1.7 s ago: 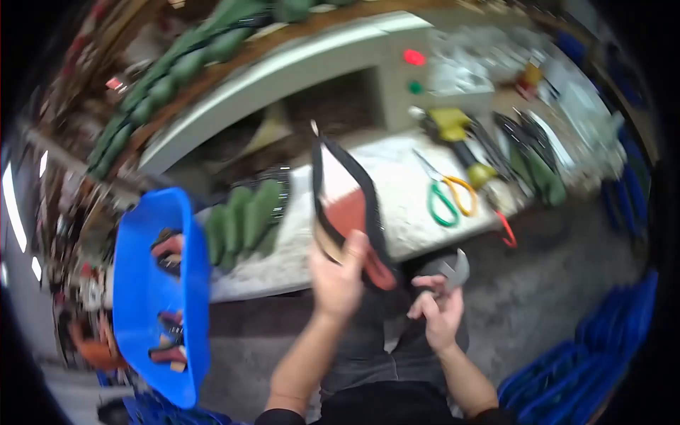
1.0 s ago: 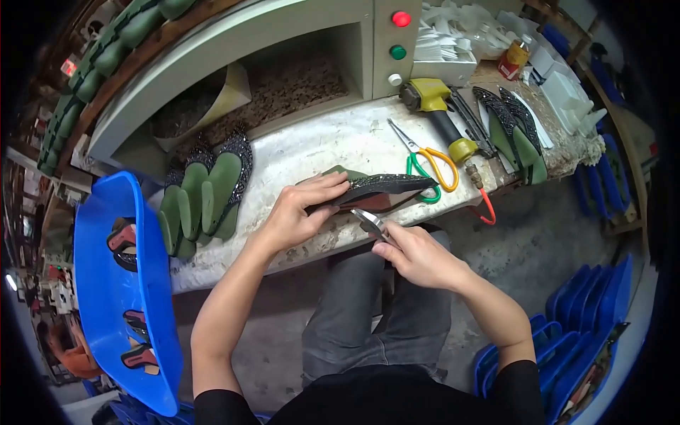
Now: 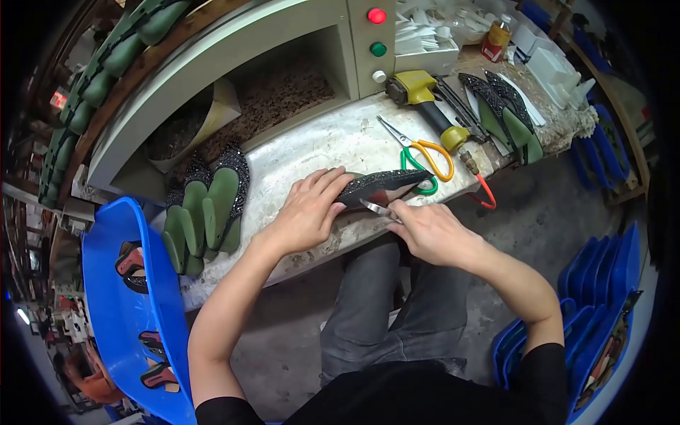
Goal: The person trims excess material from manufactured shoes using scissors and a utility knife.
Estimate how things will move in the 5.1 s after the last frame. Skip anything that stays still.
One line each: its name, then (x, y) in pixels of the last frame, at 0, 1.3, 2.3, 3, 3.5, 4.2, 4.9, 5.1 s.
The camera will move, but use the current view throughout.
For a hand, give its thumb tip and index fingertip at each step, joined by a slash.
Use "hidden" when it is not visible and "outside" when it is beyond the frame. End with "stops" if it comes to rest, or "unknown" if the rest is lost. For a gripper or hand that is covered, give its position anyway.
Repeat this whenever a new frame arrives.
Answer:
metal lasting pliers: (387, 214) (408, 237) (389, 214) (400, 215) (416, 226) (404, 196) (379, 219) (386, 220)
left hand: (342, 209)/(348, 178) (355, 217)/(355, 175) (373, 196)/(373, 184) (379, 197)/(376, 186) (380, 198)/(372, 179) (369, 214)/(373, 182) (371, 194)/(371, 178) (373, 192)/(368, 177)
right hand: (391, 228)/(397, 218) (398, 253)/(399, 247) (397, 232)/(403, 225) (401, 235)/(408, 228) (407, 241)/(412, 235) (394, 218)/(394, 214) (377, 233)/(385, 233) (382, 237)/(385, 235)

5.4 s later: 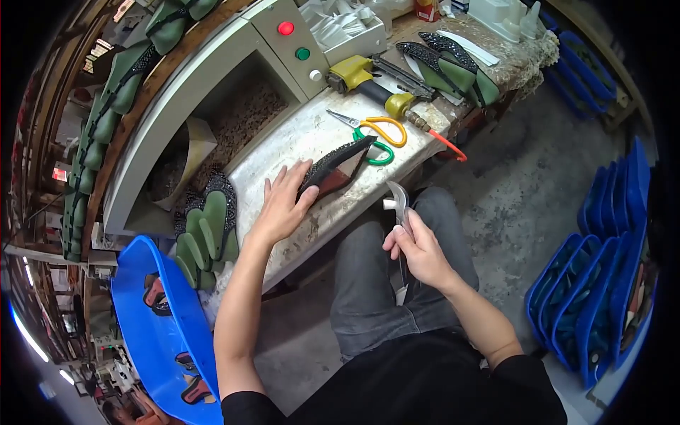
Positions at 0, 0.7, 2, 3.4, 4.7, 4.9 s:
black glittery shoe on green last: (325, 175) (314, 186) (300, 184) (308, 181) (306, 292) (307, 294)
metal lasting pliers: (402, 212) (363, 152) (318, 164) (358, 161) (345, 153) (345, 153)
left hand: (313, 188)/(305, 165) (306, 195)/(295, 180) (312, 214)/(291, 183) (304, 185)/(293, 184) (310, 326)/(297, 277) (311, 328)/(299, 278)
right hand: (396, 231)/(393, 207) (347, 183)/(350, 137) (324, 184)/(312, 148) (361, 159)/(366, 140) (292, 253)/(281, 250) (296, 258)/(284, 253)

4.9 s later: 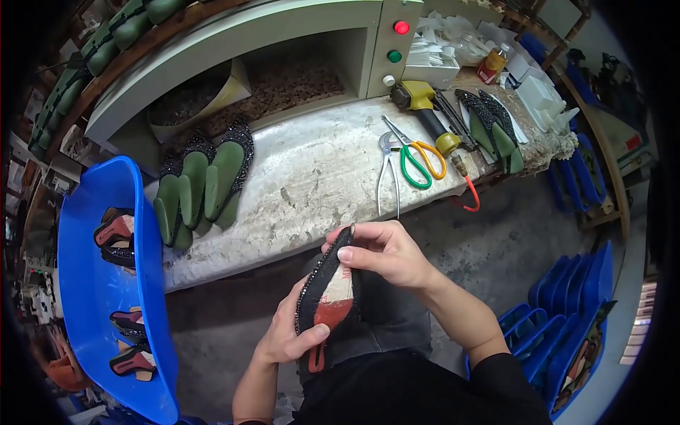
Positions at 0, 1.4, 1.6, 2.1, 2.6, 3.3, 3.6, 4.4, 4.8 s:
black glittery shoe on green last: (327, 294) (306, 363) (304, 363) (315, 370) (324, 378) (360, 337) (422, 296) (397, 286) (368, 246)
scissors with green and orange handles: (414, 155) (435, 310) (433, 311) (437, 325) (439, 333) (501, 294) (485, 310) (445, 303) (474, 293)
left hand: (324, 331)/(319, 275) (258, 370)/(313, 342) (260, 366)/(317, 347) (279, 361)/(321, 361) (300, 365)/(339, 362) (339, 349)/(369, 319) (427, 330)/(434, 263) (412, 310)/(401, 253) (386, 268)/(366, 226)
right hand: (345, 256)/(327, 246) (449, 322)/(429, 295) (447, 320)/(427, 299) (456, 317)/(438, 311) (458, 325)/(440, 321) (498, 303)/(497, 286) (489, 317)/(488, 299) (436, 313)/(441, 292) (462, 294)/(467, 279)

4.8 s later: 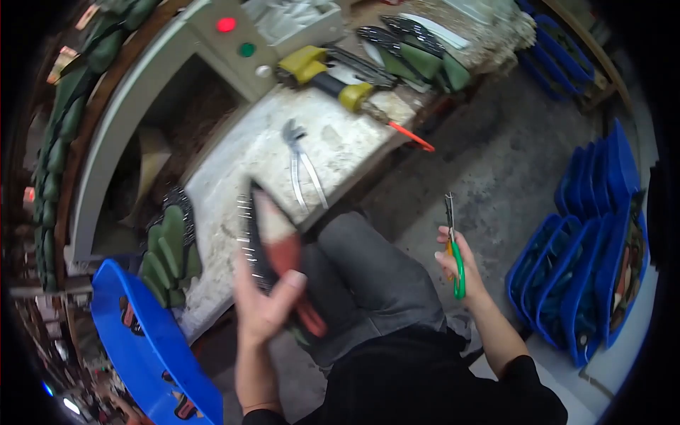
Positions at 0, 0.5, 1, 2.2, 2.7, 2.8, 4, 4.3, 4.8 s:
black glittery shoe on green last: (279, 255) (228, 226) (203, 230) (146, 274) stops
black glittery shoe on green last: (127, 313) (127, 313) (127, 313) (123, 321) (141, 304) (139, 309) (232, 245) (281, 194) (281, 197)
metal lasting pliers: (301, 159) (301, 159) (301, 159) (301, 159) (301, 159) (301, 159) (325, 132) (336, 157) (301, 186)
scissors with green and orange handles: (454, 246) (447, 308) (460, 237) (328, 133) (314, 130) (311, 128) (328, 119) stops
left hand: (296, 276)/(268, 237) (232, 239)/(209, 206) (200, 266)/(182, 259) (126, 340)/(115, 329) (141, 312)/(138, 299) (139, 314)/(135, 302) (195, 278)/(193, 266) (256, 222)/(251, 214) (268, 223)/(250, 207)
right hand: (439, 253)/(443, 231) (443, 315)/(437, 312) (462, 253)/(460, 227) (350, 143)/(335, 115) (337, 146)/(328, 124) (337, 146)/(326, 125) (316, 121)/(312, 110) (340, 173)/(326, 146) (309, 206)/(306, 181)

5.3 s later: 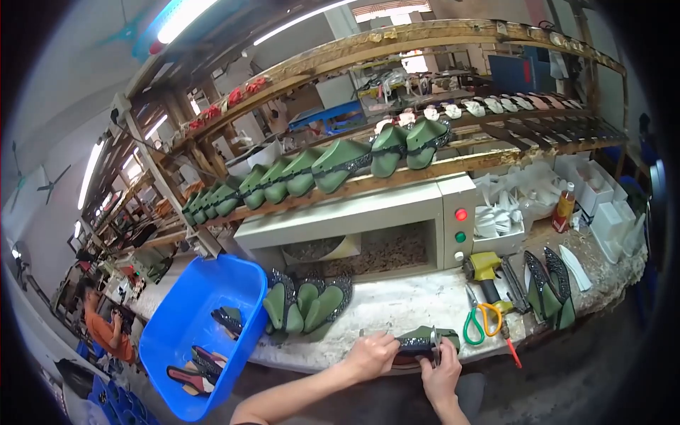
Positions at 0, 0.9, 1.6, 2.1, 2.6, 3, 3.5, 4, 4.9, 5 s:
black glittery shoe on green last: (416, 345) (422, 351) (417, 349) (420, 347) (421, 345) (422, 338) (404, 329) (421, 330) (422, 335) (424, 335)
metal lasting pliers: (437, 350) (428, 381) (426, 369) (436, 373) (426, 360) (417, 349) (432, 369) (440, 389) (405, 367) (402, 362)
left hand: (391, 352)/(396, 344) (396, 363)/(418, 345) (396, 363)/(418, 340) (408, 356)/(417, 333) (405, 353)/(418, 325) (406, 354)/(417, 329) (390, 337)/(393, 316) (406, 338)/(404, 333) (398, 344)/(403, 333) (398, 344)/(403, 331)
right hand: (423, 362)/(435, 351) (425, 393)/(426, 390) (424, 380)/(430, 375) (423, 385)/(427, 380) (418, 362)/(424, 355) (422, 354)/(427, 350) (443, 356)/(448, 352) (432, 397)/(439, 391) (412, 378)/(418, 376) (411, 372)/(418, 369)

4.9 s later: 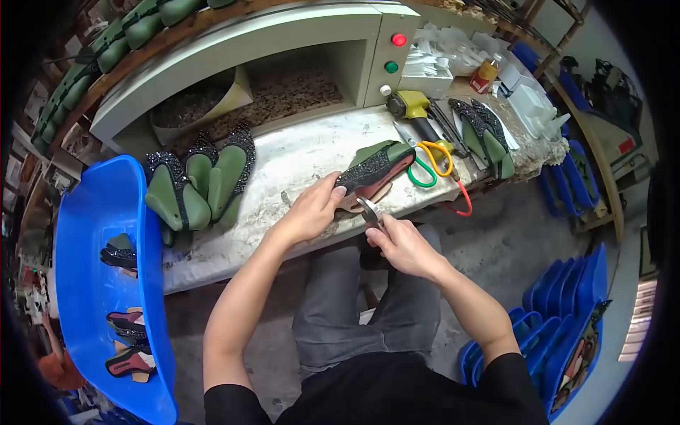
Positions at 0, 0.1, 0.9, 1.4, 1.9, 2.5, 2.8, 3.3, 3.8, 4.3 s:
black glittery shoe on green last: (368, 176) (369, 176) (373, 178) (374, 179) (372, 179) (370, 181) (368, 183) (368, 180) (366, 178) (361, 162)
metal lasting pliers: (373, 217) (369, 210) (372, 209) (371, 213) (366, 211) (364, 215) (377, 234) (389, 210) (378, 195) (399, 207)
left hand: (340, 192)/(338, 178) (340, 192)/(337, 177) (345, 198)/(340, 181) (349, 197)/(341, 184) (347, 196)/(337, 187) (346, 202)/(335, 188) (348, 205)/(335, 189) (347, 215)/(344, 185) (347, 217)/(341, 191) (353, 176)/(336, 158)
right hand: (373, 232)/(376, 230) (369, 225)/(373, 221) (376, 226)/(382, 221) (375, 228)/(379, 222) (372, 225)/(378, 221) (368, 229)/(375, 229) (372, 244)/(373, 247) (379, 215)/(382, 208) (373, 208)/(374, 206) (395, 198)/(390, 195)

